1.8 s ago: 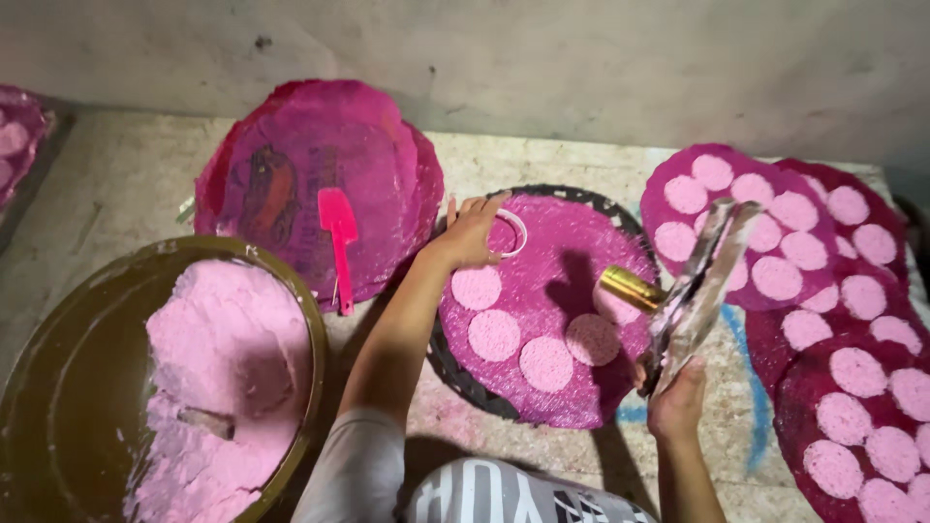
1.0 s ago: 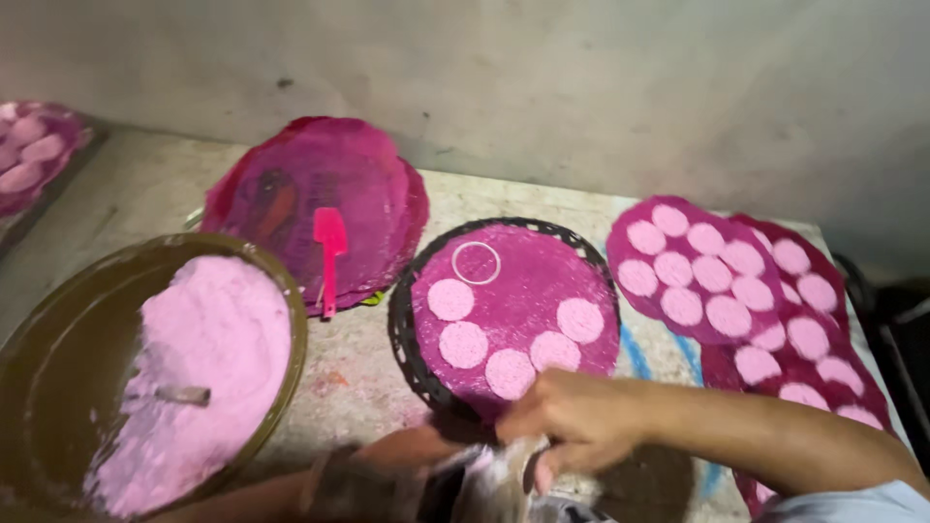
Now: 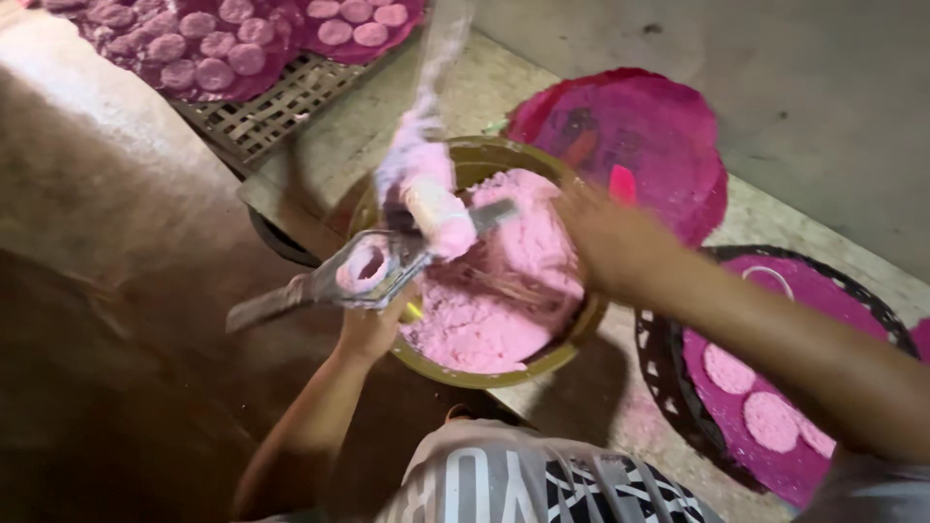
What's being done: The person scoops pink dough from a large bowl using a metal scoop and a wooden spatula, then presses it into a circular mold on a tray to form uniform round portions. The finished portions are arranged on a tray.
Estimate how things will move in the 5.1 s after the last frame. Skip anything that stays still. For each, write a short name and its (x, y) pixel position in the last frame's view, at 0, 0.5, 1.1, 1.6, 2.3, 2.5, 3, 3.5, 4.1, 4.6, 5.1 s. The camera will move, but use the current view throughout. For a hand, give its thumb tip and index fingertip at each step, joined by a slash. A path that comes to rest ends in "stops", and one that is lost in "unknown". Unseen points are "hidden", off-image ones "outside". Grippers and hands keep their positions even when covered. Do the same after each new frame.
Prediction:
metal dough press with brass nozzle: (389, 240) (374, 254) (371, 247) (370, 233) (420, 255) (411, 227) (423, 218) (443, 253) (434, 270) (432, 267) (400, 230)
wooden-handled spatula knife: (516, 288) (527, 227) (469, 272) (509, 287) (525, 268) (467, 232) (477, 258) (499, 250) (537, 290) (538, 291) (455, 257)
left hand: (418, 285)/(417, 271) (395, 261)/(367, 236) (396, 255)/(367, 231) (397, 245)/(366, 212) (424, 264)/(420, 249) (420, 225)/(410, 204) (426, 236)/(413, 192) (445, 266)/(435, 204) (440, 296)/(448, 248) (437, 296)/(437, 226) (411, 234)/(387, 204)
right hand: (564, 259)/(542, 192) (512, 244)/(506, 238) (470, 289)/(488, 291) (553, 298)/(528, 287) (549, 291)/(523, 267) (511, 284)/(490, 250) (499, 298)/(491, 265) (519, 272)/(500, 263) (487, 295)/(466, 262) (492, 297)/(464, 260) (493, 314)/(461, 262)

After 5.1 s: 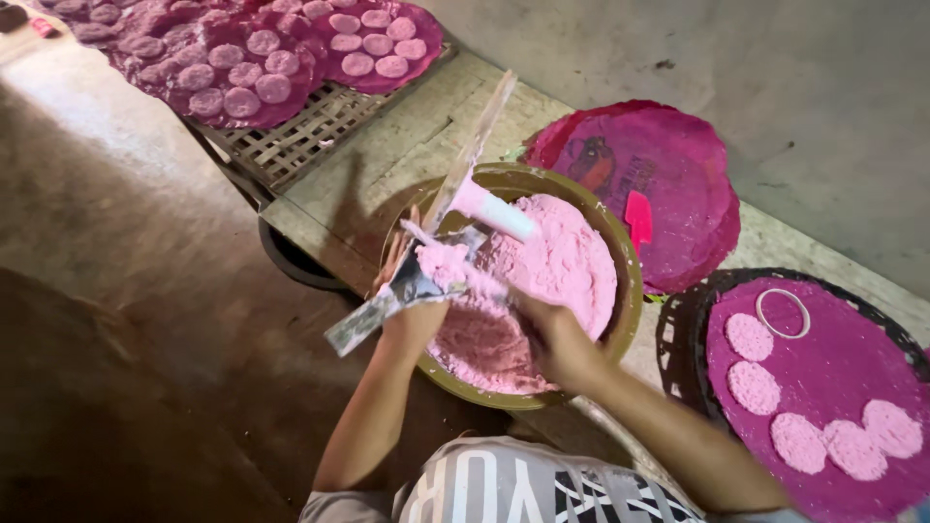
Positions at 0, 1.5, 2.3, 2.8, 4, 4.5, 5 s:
metal dough press with brass nozzle: (440, 254) (665, 369) (841, 460) outside outside (867, 395) (809, 352)
white ring mold: (783, 312) (783, 312) (783, 312) (783, 312) (762, 371) (815, 337) (815, 337)
wooden-handled spatula knife: (480, 279) (475, 320) stops
round black tray lined with magenta mesh: (811, 385) (811, 385) (811, 385) (752, 383) (820, 389) stops
left hand: (450, 258)/(428, 229) (614, 414)/(630, 390) (836, 495)/(851, 469) (701, 279)/(708, 264) (758, 390)/(757, 314) (791, 288)/(823, 278) (714, 248)/(738, 253)
right hand: (532, 336)/(499, 284) (837, 345)/(818, 247) outside/(841, 470) outside/(910, 512) outside/(872, 490) outside/(866, 479) (869, 375)/(831, 421)

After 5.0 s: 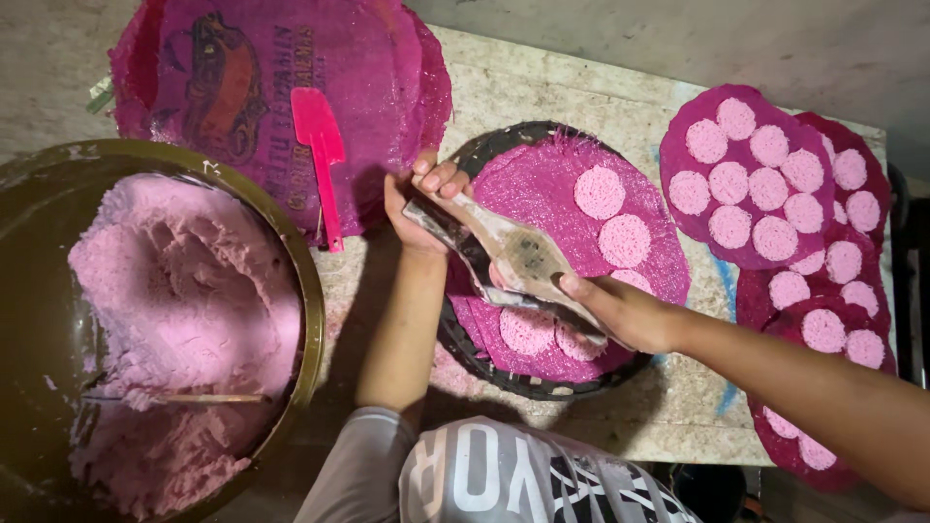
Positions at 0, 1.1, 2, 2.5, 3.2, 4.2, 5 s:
metal dough press with brass nozzle: (520, 267) (532, 247) (632, 278) (704, 298) (557, 248) (504, 195) (507, 184)
white ring mold: (495, 287) (495, 287) (501, 285) (504, 228) stops
left hand: (391, 181)/(420, 176) (432, 159)/(450, 164) (489, 319)/(500, 244) (499, 260)/(494, 180) (438, 125)/(473, 149) (394, 106)/(414, 133) (414, 102)/(431, 120)
right hand: (568, 278)/(563, 316) (578, 269)/(566, 275) (679, 361)/(610, 301) (729, 382)/(658, 333) (602, 248)/(586, 294) (544, 208)/(552, 234) (554, 198)/(555, 220)

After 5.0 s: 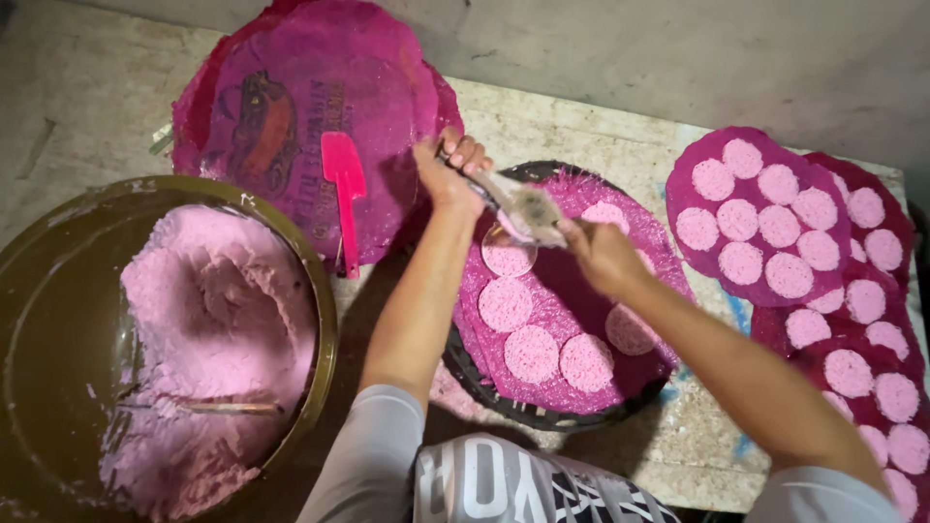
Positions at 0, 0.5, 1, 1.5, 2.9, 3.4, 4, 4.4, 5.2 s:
metal dough press with brass nozzle: (520, 209) (625, 259) (737, 330) (776, 339) outside outside outside outside outside
white ring mold: (509, 248) (522, 260) (517, 270) (576, 261) (552, 322) stops
wooden-handled spatula knife: (211, 407) (211, 407) (211, 407) (211, 407) (211, 407) (211, 407) (209, 384) (306, 374) (252, 414)
left hand: (435, 135)/(450, 151) (534, 284)/(480, 225) (526, 289)/(487, 234) (578, 285)/(546, 227) outside outside (2, 491)/outside (11, 489)/outside (24, 465)/outside
right hand: (565, 223)/(567, 245) (672, 320)/(615, 307) (752, 398)/(687, 377) (789, 404)/(718, 380) outside (261, 521)/(273, 484) (250, 432)/(183, 399) (272, 417)/(314, 399) (261, 483)/(234, 456)

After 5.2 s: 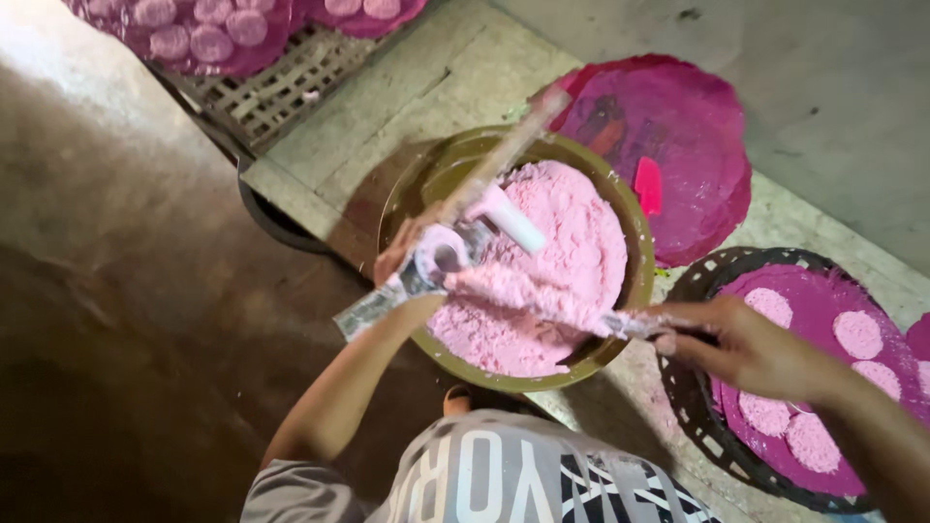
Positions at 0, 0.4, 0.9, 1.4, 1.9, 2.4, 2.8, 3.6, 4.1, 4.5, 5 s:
metal dough press with brass nozzle: (448, 250) (471, 266) (467, 265) (437, 233) (424, 216) (432, 211) (429, 212) (474, 244) (453, 266) (438, 248) (414, 212)
wooden-handled spatula knife: (574, 311) (519, 268) (508, 276) (455, 217) (477, 252) (502, 254) (505, 265) (523, 255) (551, 279) (549, 282) (510, 269)
left hand: (455, 258)/(445, 222) (491, 280)/(492, 243) (465, 287)/(475, 229) (464, 245)/(458, 227) (442, 228)/(430, 205) (446, 232)/(435, 194) (434, 226)/(430, 185) (473, 255)/(470, 198) (461, 278)/(467, 237) (440, 265)/(449, 249) (434, 226)/(422, 196)
right hand: (652, 343)/(619, 319) (574, 297)/(539, 271) (564, 301)/(536, 269) (526, 303)/(498, 253) (531, 311)/(511, 266) (543, 295)/(528, 260) (534, 310)/(517, 287) (549, 275)/(524, 260) (608, 315)/(579, 274) (591, 320)/(563, 282) (544, 316)/(521, 282)

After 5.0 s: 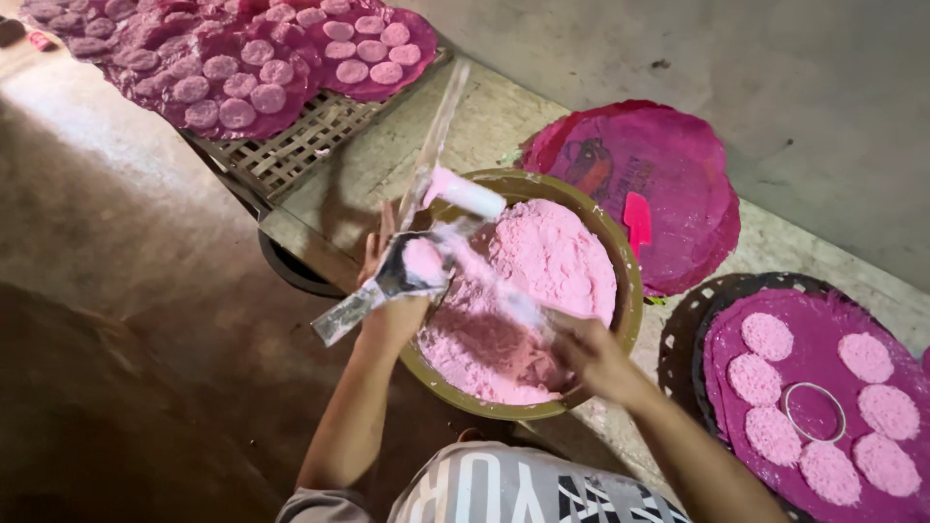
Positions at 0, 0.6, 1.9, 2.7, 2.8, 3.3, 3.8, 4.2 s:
metal dough press with brass nozzle: (417, 250) (408, 230) (444, 237) (720, 409) (760, 446) outside outside outside
wooden-handled spatula knife: (511, 301) (507, 318) (494, 228) (517, 308) stops
left hand: (435, 263)/(423, 235) (429, 262)/(424, 241) (466, 281)/(463, 256) (668, 426)/(679, 401) (715, 455)/(722, 430) outside/(919, 514) outside (869, 302)/(899, 293)
right hand: (544, 345)/(521, 312) (544, 335)/(528, 307) (533, 277)/(532, 261) (907, 454)/(920, 346) (889, 511)/outside outside outside outside

